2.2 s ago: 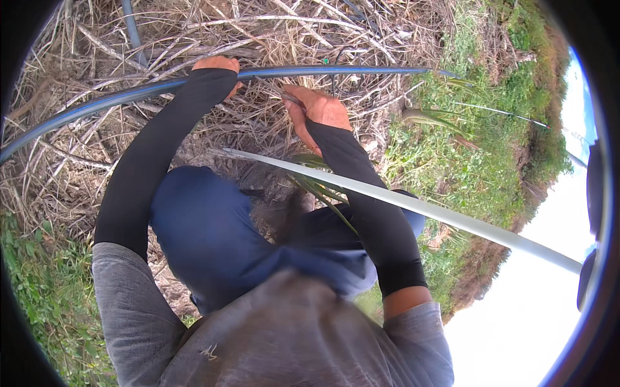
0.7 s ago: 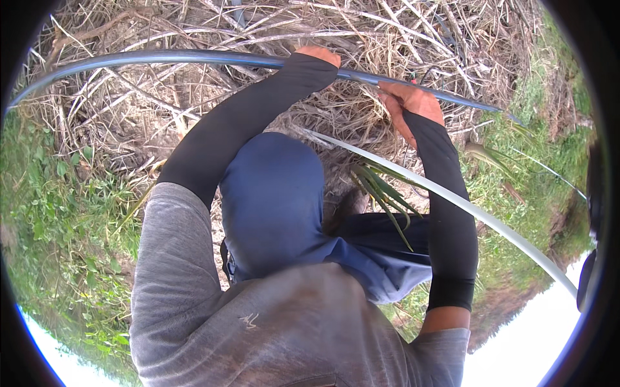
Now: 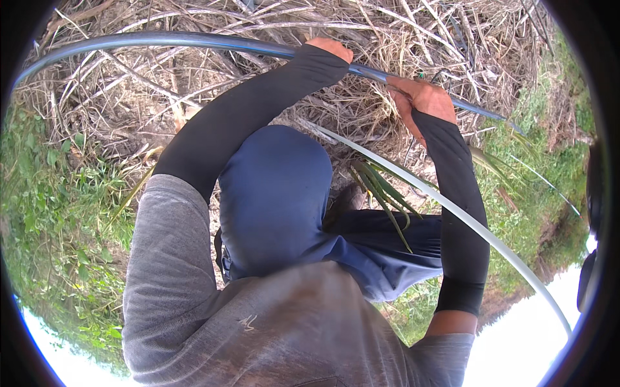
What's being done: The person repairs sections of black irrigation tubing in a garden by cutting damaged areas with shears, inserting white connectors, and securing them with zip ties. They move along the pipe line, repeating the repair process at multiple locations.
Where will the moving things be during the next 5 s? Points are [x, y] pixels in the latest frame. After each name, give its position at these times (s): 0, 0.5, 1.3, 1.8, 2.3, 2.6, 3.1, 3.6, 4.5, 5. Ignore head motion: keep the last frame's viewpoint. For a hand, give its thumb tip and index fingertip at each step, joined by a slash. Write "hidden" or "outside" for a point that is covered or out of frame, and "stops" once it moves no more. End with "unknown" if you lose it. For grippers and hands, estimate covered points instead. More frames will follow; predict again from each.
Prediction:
blue-striped irrigation pipe: [359, 70] [356, 71] [354, 72] [353, 72] [354, 73] [354, 73] [353, 72] [350, 71] [373, 72] [429, 129]
thin black tube with sprinkler: [418, 117] [418, 117] [418, 117] [418, 117] [418, 117] [418, 117] [418, 117] [418, 117] [418, 117] [474, 172]
small metal hole punch: [386, 85] [381, 78] [364, 81] [361, 82] [359, 83] [366, 84] [370, 88] [380, 93] hidden hidden
left hand: [338, 63]/[336, 62] [337, 64]/[334, 64] [334, 66]/[334, 66] [333, 66]/[331, 66] [334, 68]/[331, 68] [334, 68]/[331, 69] [333, 66]/[332, 66] [331, 67]/[330, 64] [332, 69]/[337, 50] [341, 28]/[327, 11]
right hand: [397, 92]/[393, 79] [385, 83]/[383, 79] [378, 92]/[372, 86] [368, 89]/[367, 96] [369, 99]/[368, 85] [375, 83]/[364, 86] [380, 96]/[374, 95] [390, 109]/[391, 94] [396, 178]/[403, 166] [456, 211]/[453, 208]

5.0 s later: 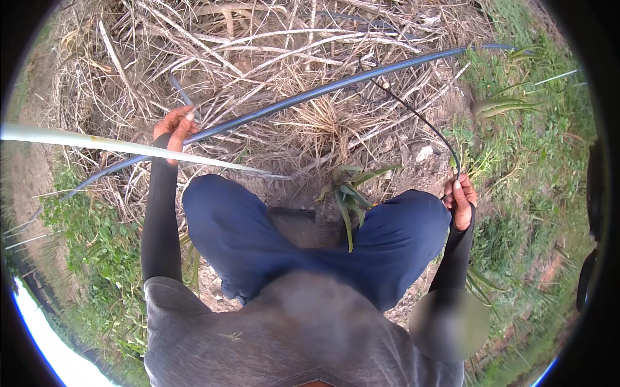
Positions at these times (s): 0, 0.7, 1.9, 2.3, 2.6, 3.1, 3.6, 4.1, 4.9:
thin black tube with sprinkler: [424, 119] [369, 97] [327, 106] [375, 108] [381, 104] [369, 84] [376, 89] [376, 92] [342, 61]
yellow-handled pliers: [372, 209] [372, 209] [403, 215] [432, 202] [421, 164] [342, 130] [336, 134] [335, 133] [291, 119]
left hand: [191, 115]/[192, 109] [332, 175]/[335, 151] [283, 107]/[291, 84] [301, 87]/[320, 71] [320, 71]/[346, 58] [308, 64]/[331, 52] [314, 72]/[339, 61] [313, 76]/[339, 65] [298, 94]/[303, 81]
right hand: [457, 181]/[454, 181] [401, 78]/[384, 71] [371, 219]/[374, 210] [419, 212]/[424, 192] [430, 188]/[415, 149] [372, 151]/[357, 130] [370, 154]/[357, 136] [370, 152]/[358, 133] [328, 139]/[318, 115]

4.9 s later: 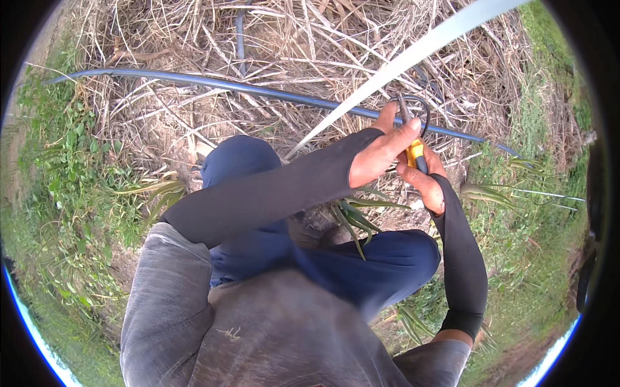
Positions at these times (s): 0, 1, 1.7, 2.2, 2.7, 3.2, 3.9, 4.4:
thin black tube with sprinkler: [427, 112] [368, 125] [373, 126] [367, 143] [368, 144] [366, 144] [367, 150] [353, 156]
yellow-handled pliers: [414, 145] [338, 128] [342, 129] [338, 135] [337, 136] [336, 139] [335, 139] [403, 185]
left hand: [419, 128]/[400, 109] [312, 110]/[307, 102] [311, 113]/[309, 101] [325, 116]/[307, 117] [330, 119]/[310, 121] [327, 122]/[304, 122] [325, 124]/[307, 121] [312, 119]/[310, 106]
right hand: [401, 167]/[397, 143] [334, 143]/[346, 133] [344, 142]/[351, 127] [338, 148]/[347, 132] [338, 150]/[346, 133] [339, 151]/[345, 134] [341, 149]/[344, 131] [403, 208]/[390, 186]

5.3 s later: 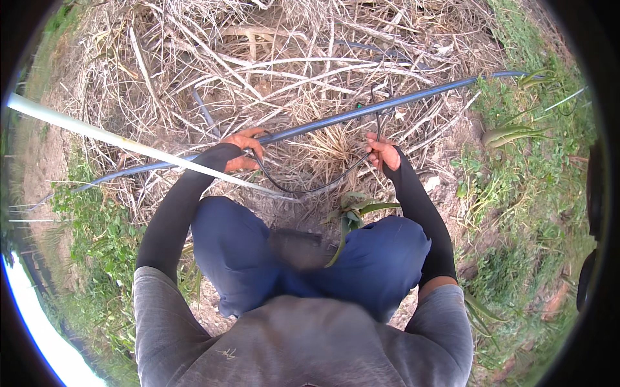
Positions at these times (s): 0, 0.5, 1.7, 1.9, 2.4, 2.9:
blue-striped irrigation pipe: [273, 137] [257, 138] [282, 108] [139, 169] stops
thin black tube with sprinkler: [331, 183] [383, 172] [429, 117] [393, 174] [272, 142] [304, 96]
left hand: [255, 170]/[259, 158] [251, 133]/[261, 127] [263, 123]/[266, 107] [267, 100]/[277, 89] [293, 91]/[315, 90] [286, 132]/[295, 129]
right hand: [370, 143]/[367, 137] [413, 171]/[413, 171] [505, 113]/[497, 103] [431, 107]/[414, 110] [296, 117]/[285, 122] outside/[329, 3]

